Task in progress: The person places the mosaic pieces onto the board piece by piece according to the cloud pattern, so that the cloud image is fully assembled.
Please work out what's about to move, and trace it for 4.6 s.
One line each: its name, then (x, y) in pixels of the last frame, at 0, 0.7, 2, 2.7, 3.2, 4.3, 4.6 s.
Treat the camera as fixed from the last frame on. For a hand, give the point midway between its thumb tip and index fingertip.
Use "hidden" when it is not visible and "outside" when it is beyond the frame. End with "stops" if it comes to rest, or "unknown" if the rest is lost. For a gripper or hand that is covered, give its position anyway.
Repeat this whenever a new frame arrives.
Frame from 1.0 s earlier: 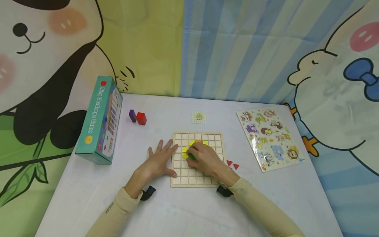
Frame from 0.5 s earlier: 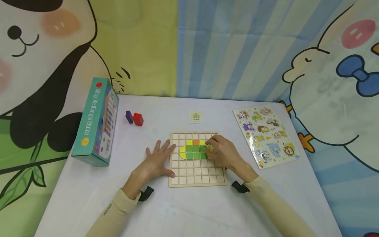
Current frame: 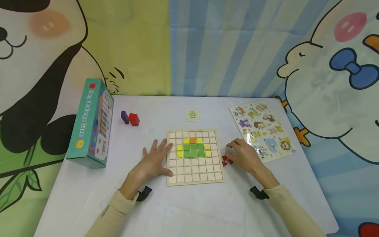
red triangle mosaic piece: (231, 161) (231, 160) (189, 160) stops
right hand: (225, 151) (232, 163) (188, 162) (187, 164) (206, 156) (223, 159) (223, 159)

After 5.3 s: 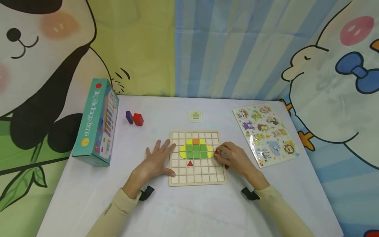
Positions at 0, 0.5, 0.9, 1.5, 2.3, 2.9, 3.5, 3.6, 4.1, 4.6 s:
red triangle mosaic piece: (217, 152) (199, 160) (197, 163) stops
red triangle mosaic piece: (227, 167) (227, 167) (227, 167) (227, 167) (227, 167) (227, 166) (229, 167) (229, 167) (225, 160) (209, 157)
right hand: (215, 155) (196, 162) (195, 164) (201, 163) (228, 164) (226, 168) (228, 169) (228, 169) (224, 162) (207, 160)

